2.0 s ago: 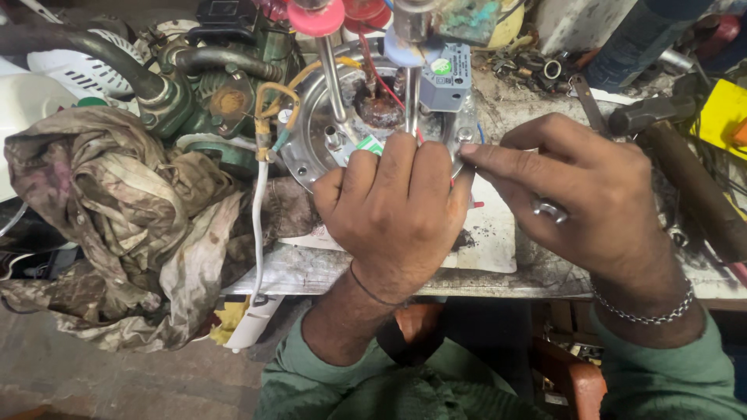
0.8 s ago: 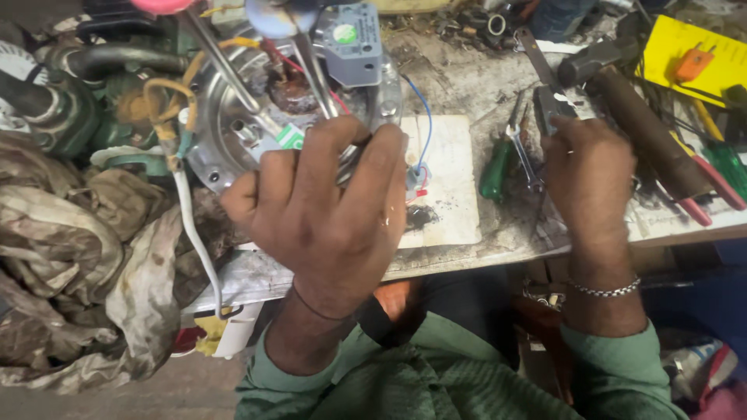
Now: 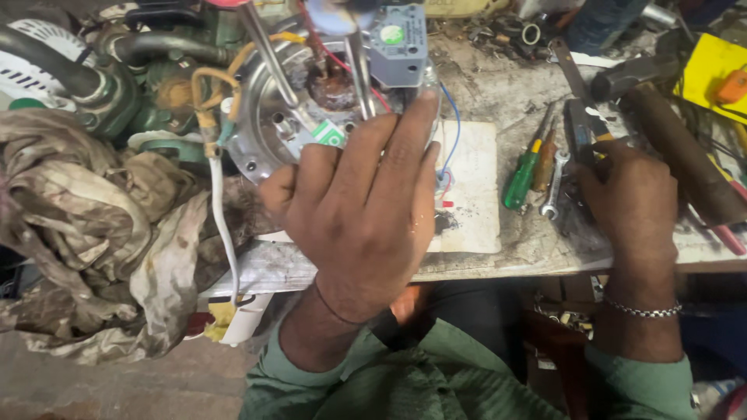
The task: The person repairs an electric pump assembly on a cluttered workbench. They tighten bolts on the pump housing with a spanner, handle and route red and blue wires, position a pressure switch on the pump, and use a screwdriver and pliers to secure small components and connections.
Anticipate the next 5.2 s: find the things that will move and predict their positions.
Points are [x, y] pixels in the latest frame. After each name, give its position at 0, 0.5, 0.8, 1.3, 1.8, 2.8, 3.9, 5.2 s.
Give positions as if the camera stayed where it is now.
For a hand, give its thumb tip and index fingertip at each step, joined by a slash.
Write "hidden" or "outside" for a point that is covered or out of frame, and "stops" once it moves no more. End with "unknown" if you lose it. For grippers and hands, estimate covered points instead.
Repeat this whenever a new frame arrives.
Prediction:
round steel pump assembly with pipes and wires: [333, 117] [334, 120] [331, 114] [327, 117] [333, 118] [344, 113] [346, 113] [294, 101]
wide rusty hacksaw blade with yellow end: [593, 118] [593, 118] [595, 123] [612, 134] [669, 99] [645, 117] [548, 180] [575, 146]
left hand: [424, 149]/[424, 94] [428, 138]/[430, 129] [424, 147]/[430, 128] [422, 142]/[424, 130] [436, 144]/[419, 126] [437, 179]/[413, 188] [440, 171]/[392, 155] [399, 137]/[345, 160]
right hand: [574, 171]/[595, 160] [627, 159]/[634, 158] [623, 159]/[638, 157] [622, 148]/[636, 126] [678, 130]/[686, 107] [654, 164]/[664, 143] [593, 191]/[551, 159] [614, 193]/[590, 149]

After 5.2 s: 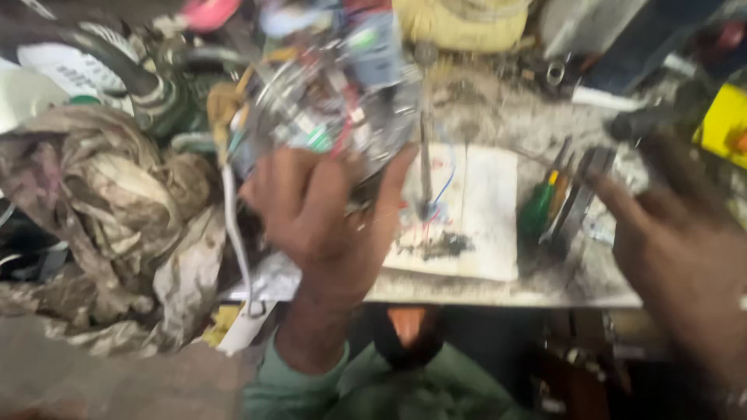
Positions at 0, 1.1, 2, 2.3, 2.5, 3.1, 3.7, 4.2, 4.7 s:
round steel pump assembly with pipes and wires: [333, 117] [377, 133] [382, 137] [380, 132] [382, 130] [381, 130] [380, 124] stops
wide rusty hacksaw blade with yellow end: [595, 181] [525, 203] [563, 160] [551, 154] [556, 156] [557, 170] [566, 162] [557, 185] [576, 174]
left hand: [428, 159]/[376, 175] [479, 193]/[417, 209] [484, 189]/[419, 212] [483, 178]/[416, 203] [485, 178]/[417, 203] [489, 185]/[420, 203] [488, 180]/[424, 186] [461, 187]/[425, 181] [462, 185]/[423, 185]
right hand: [631, 231]/[609, 186] [498, 155]/[475, 147] [540, 167]/[537, 133] [539, 175]/[538, 143] [527, 166]/[540, 136] [529, 177]/[539, 139] [519, 167]/[525, 157] [529, 177]/[540, 162] [519, 172]/[536, 156]

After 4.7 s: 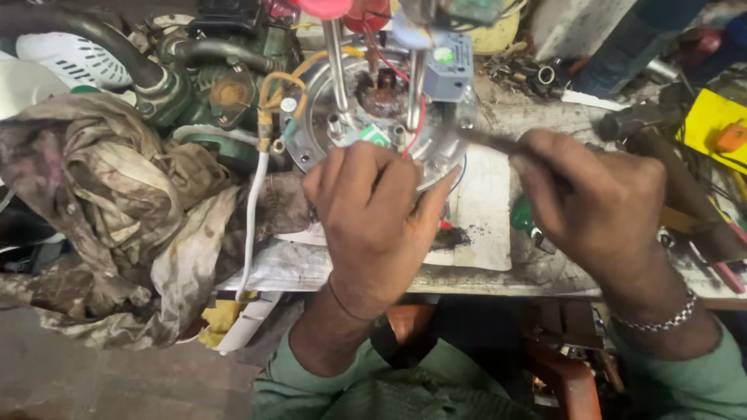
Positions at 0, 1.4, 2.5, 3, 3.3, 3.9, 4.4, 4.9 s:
small steel bolt: [466, 123] [466, 123] [454, 127] [452, 129] [455, 126] stops
left hand: [456, 180]/[418, 178] [463, 174]/[444, 151] [455, 142]/[424, 156] [454, 145]/[427, 153] [461, 146]/[427, 159] [460, 149]/[425, 154] [456, 147]/[427, 157] [470, 147]/[436, 137]
right hand: [511, 168]/[527, 153] [583, 172]/[594, 137] [459, 138]/[453, 115] [449, 139]/[449, 117] [455, 142]/[458, 112] [452, 136]/[463, 109] [462, 141]/[446, 119] [486, 113]/[483, 95]

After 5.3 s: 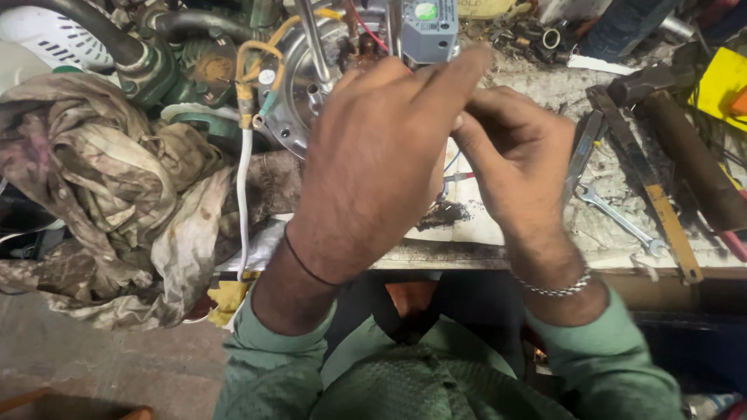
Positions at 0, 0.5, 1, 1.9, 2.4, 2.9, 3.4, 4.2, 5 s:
left hand: [437, 117]/[480, 45] [471, 86]/[472, 25] [473, 81]/[467, 11] [464, 84]/[468, 9] [443, 100]/[482, 16] [446, 83]/[468, 45] [447, 98]/[468, 55] [447, 101]/[448, 70] [438, 73]/[443, 47]
right hand: [449, 115]/[451, 89] [461, 109]/[472, 114] [449, 114]/[455, 103] [454, 119]/[471, 75] [446, 117]/[451, 99] [450, 110]/[456, 94] [451, 110]/[450, 94] [461, 121]/[450, 100] [468, 100]/[468, 78]

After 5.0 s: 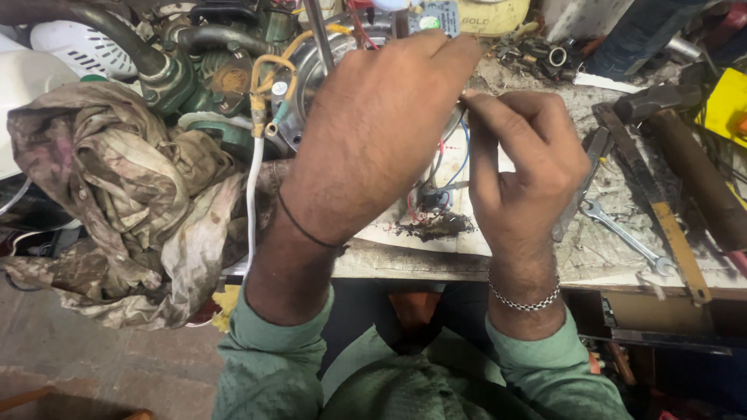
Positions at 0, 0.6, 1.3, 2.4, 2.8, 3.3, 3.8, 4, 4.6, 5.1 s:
small steel bolt: [462, 98] [331, 136] [388, 229] [461, 223] [480, 221] [482, 217] [485, 209] [484, 206] [491, 206] [492, 205]
small steel nut: hidden hidden hidden [476, 222] [489, 212] [489, 211] [496, 201] stops
left hand: [444, 88]/[450, 64] [338, 142]/[329, 127] [395, 244]/[388, 218] [467, 233]/[467, 216] [483, 215]/[481, 204] [479, 211]/[480, 208] [482, 201]/[479, 191] [480, 202]/[477, 187] [484, 207]/[484, 192] [490, 208]/[488, 193]
right hand: [474, 114]/[473, 93] [485, 120]/[471, 99] [526, 161]/[531, 143] [481, 235]/[484, 221] [491, 218]/[499, 195] [501, 220]/[500, 206] [503, 213]/[495, 202] [501, 204]/[502, 189] [500, 201]/[506, 204] [504, 206]/[504, 201]

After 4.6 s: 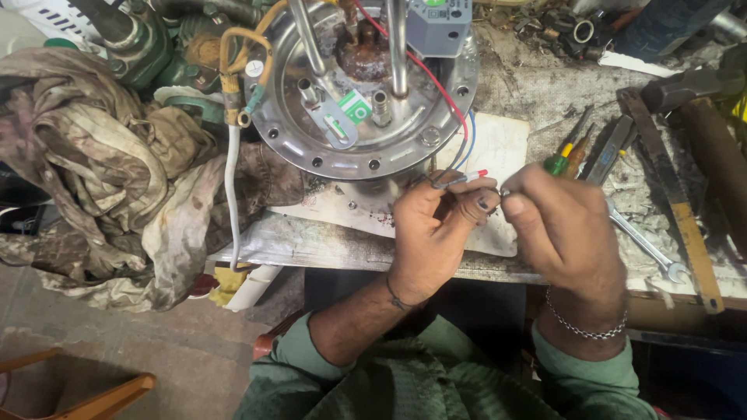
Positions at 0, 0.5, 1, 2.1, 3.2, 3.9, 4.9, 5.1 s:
small steel bolt: [496, 197] [497, 196] [497, 195] [323, 198] [354, 205] hidden hidden hidden
left hand: [488, 198]/[489, 182] [494, 199]/[494, 183] [490, 200]/[491, 185] [324, 203]/[323, 194] [362, 207]/[355, 202] [349, 199]/[333, 177] [459, 15]/[414, 3] [447, 0]/[416, 24]
right hand: [506, 193]/[512, 195] [510, 198]/[510, 193] [510, 206]/[517, 187] [553, 180]/[550, 176] [545, 185]/[558, 180] [542, 184]/[547, 181] [484, 76]/[479, 32] [481, 43]/[479, 25]

